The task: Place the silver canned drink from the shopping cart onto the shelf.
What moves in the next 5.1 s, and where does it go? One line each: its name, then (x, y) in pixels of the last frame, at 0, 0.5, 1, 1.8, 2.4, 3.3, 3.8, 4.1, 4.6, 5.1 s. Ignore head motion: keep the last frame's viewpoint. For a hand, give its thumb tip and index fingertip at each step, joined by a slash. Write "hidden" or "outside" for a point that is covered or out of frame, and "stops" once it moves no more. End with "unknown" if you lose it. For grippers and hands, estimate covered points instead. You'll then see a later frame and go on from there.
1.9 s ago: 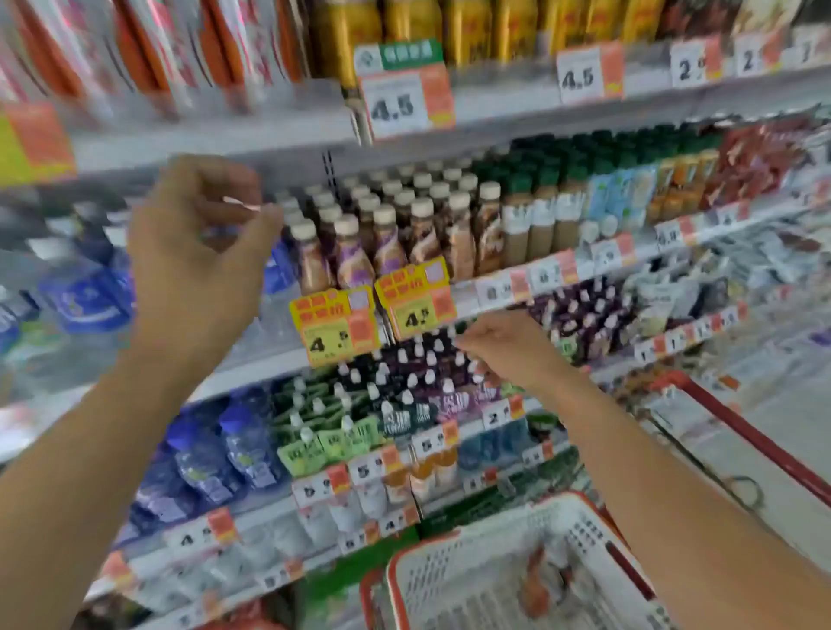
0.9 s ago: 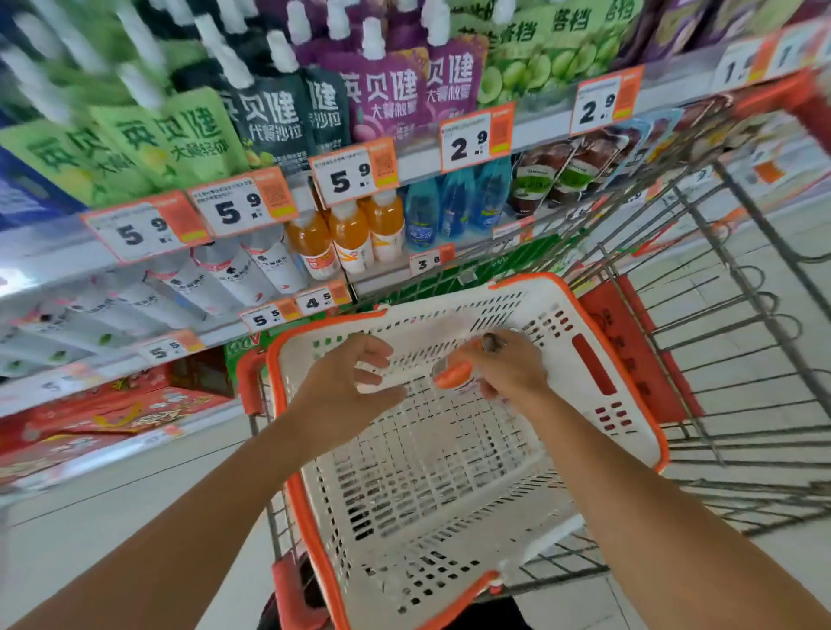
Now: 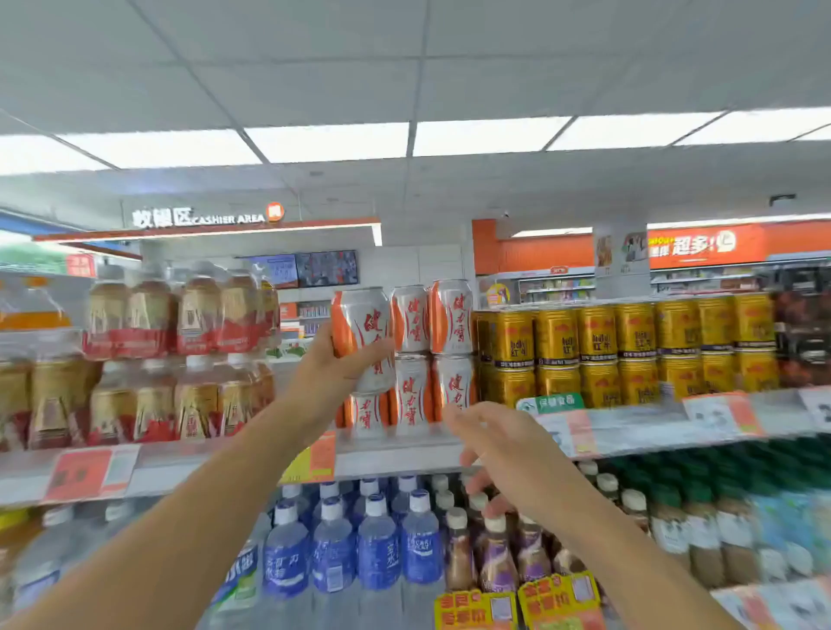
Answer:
silver and orange drink can: (362, 340) (383, 312) (393, 315) (398, 316) (402, 317) (402, 316) (386, 314) stops
left hand: (397, 343)/(376, 326) (413, 318)/(398, 309) (417, 319)/(405, 314) (422, 321)/(409, 314) (430, 326)/(408, 312) (427, 328)/(391, 313) (438, 427)/(431, 425) outside outside outside
right hand: (442, 404)/(444, 430) (432, 376)/(436, 395) (464, 394)/(468, 418) (468, 407)/(470, 423) (440, 330)/(470, 306) (433, 342)/(465, 320) (522, 466)/(523, 468) outside outside outside

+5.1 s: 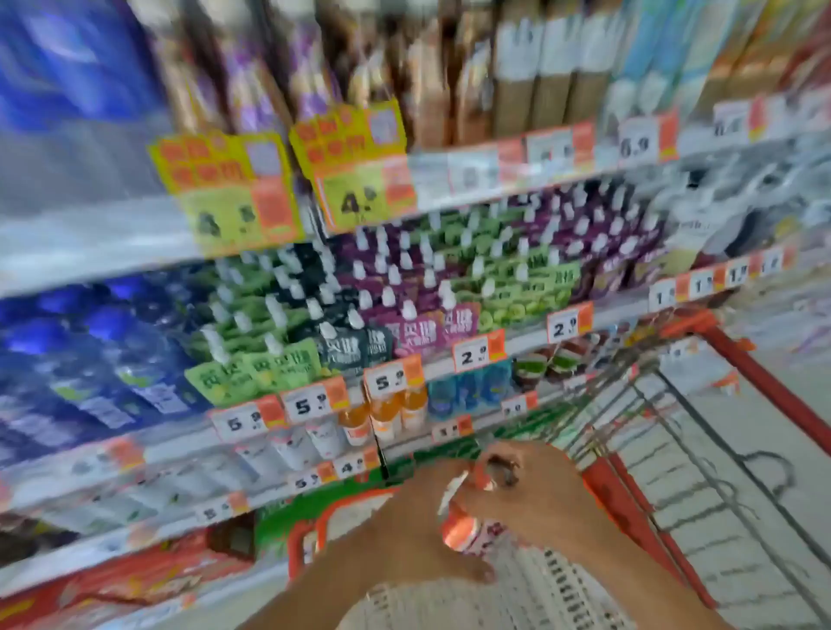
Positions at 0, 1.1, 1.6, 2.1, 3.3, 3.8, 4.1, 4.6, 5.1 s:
silver and orange drink can: hidden hidden hidden hidden hidden hidden (297, 537) (501, 487) (467, 507)

